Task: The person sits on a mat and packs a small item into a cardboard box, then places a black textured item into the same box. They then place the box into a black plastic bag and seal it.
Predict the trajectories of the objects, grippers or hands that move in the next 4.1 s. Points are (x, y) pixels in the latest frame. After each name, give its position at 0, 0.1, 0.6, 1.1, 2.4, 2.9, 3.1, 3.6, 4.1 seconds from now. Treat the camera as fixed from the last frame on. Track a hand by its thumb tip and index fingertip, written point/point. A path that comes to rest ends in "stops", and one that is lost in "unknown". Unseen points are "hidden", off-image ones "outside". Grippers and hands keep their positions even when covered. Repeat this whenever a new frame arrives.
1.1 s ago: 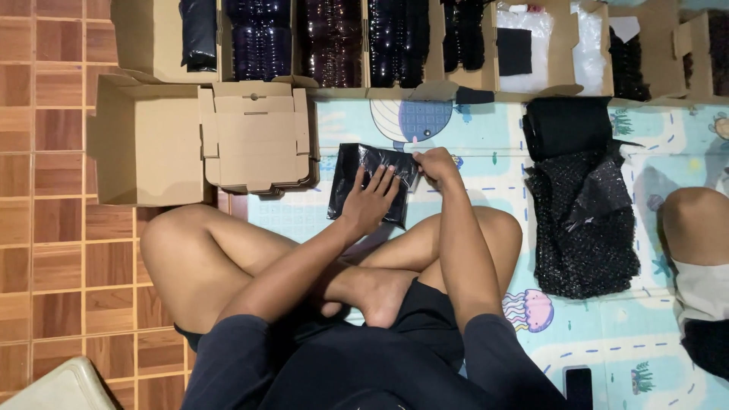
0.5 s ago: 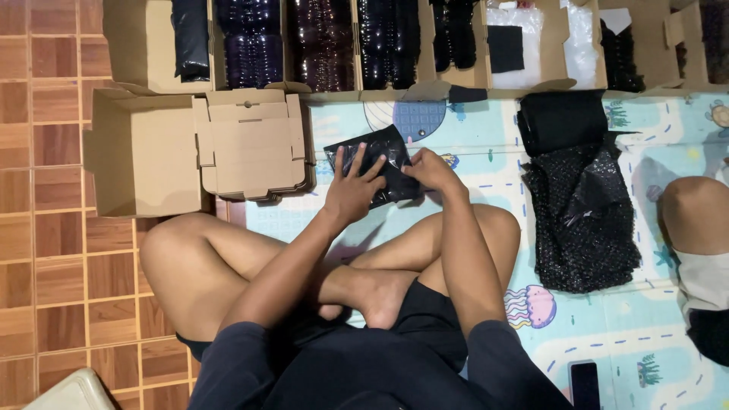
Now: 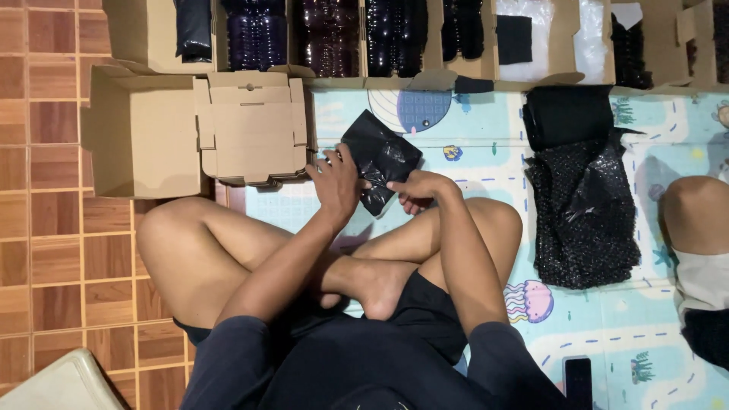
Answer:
left hand: (366, 184)/(336, 148) (363, 181)/(329, 150) (353, 165)/(355, 129) (354, 162)/(365, 128) (357, 198)/(352, 196) (357, 180)/(348, 186) (364, 177)/(348, 185) (355, 176)/(345, 177) (346, 197)/(343, 196)
right hand: (392, 187)/(404, 205) (401, 182)/(415, 196) (417, 173)/(419, 179) (375, 139)/(373, 117) (377, 142)/(377, 118) (376, 144)/(372, 122) stops

